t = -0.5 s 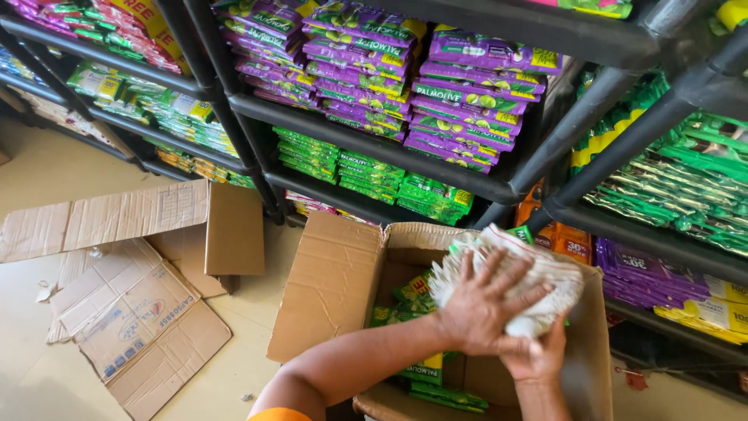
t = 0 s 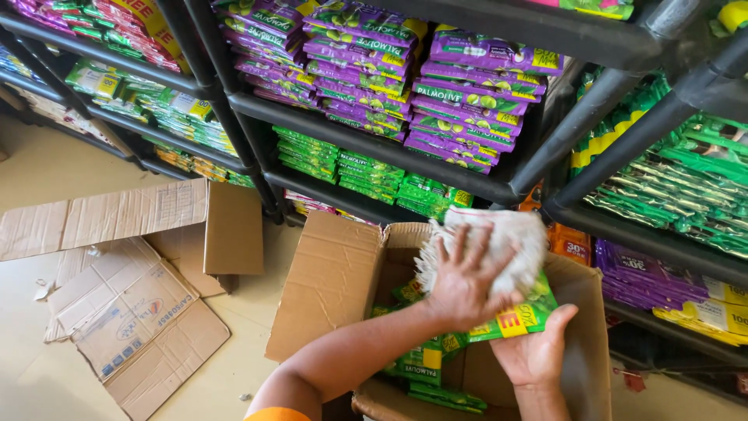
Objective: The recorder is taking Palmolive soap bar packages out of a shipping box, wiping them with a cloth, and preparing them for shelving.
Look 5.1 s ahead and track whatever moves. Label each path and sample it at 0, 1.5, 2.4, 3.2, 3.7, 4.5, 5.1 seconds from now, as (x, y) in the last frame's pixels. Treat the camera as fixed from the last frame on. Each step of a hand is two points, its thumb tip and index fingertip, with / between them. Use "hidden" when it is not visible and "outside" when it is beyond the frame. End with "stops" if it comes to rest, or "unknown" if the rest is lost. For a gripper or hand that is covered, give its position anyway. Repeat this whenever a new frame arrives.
white cleaning cloth: (491, 254) (465, 252) (509, 284) (496, 254) (495, 253) (482, 243) (496, 256)
green Palmolive pack with yellow promo stripe: (505, 302) (504, 280) (492, 265) (492, 295) (491, 295) (494, 298) (501, 300)
left hand: (519, 301)/(513, 244) (459, 228)/(461, 219) (519, 317)/(521, 282) (512, 286)/(513, 250) (513, 283)/(512, 248) (501, 274)/(494, 239) (514, 291)/(510, 247)
right hand: (574, 306)/(520, 266) (527, 300)/(516, 278) (563, 304)/(518, 269) (561, 308)/(511, 272) (557, 306)/(508, 274) (559, 308)/(503, 274) (571, 306)/(515, 269)

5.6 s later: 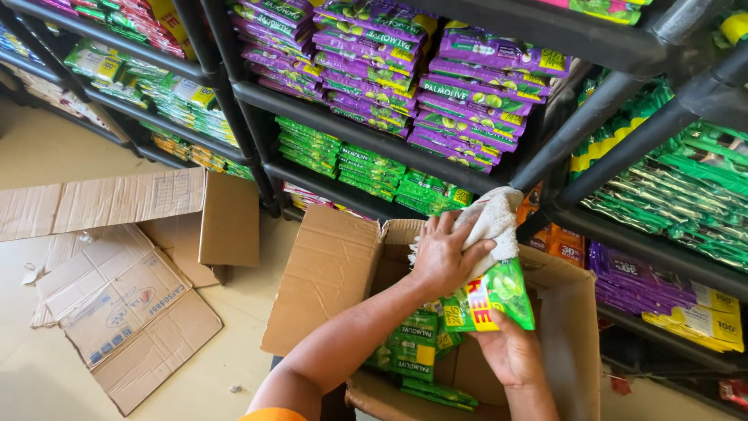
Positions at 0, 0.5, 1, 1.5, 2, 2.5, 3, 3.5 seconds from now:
white cleaning cloth: (485, 230) (491, 271) (463, 219) (481, 228) (474, 235) (478, 222) (463, 196) (490, 254)
green Palmolive pack with yellow promo stripe: (489, 290) (481, 303) (493, 282) (513, 279) (512, 284) (514, 276) (495, 279) (493, 300)
left hand: (496, 253)/(483, 214) (511, 290)/(497, 263) (455, 216)/(448, 207) (493, 247)/(471, 210) (493, 244)/(481, 224) (479, 245)/(456, 207) (462, 218)/(454, 189) (508, 282)/(503, 234)
right hand: (502, 309)/(494, 280) (478, 316)/(487, 291) (517, 306)/(508, 281) (547, 308)/(526, 272) (516, 314)/(515, 276) (518, 297)/(515, 272) (500, 304)/(503, 280) (537, 299)/(507, 274)

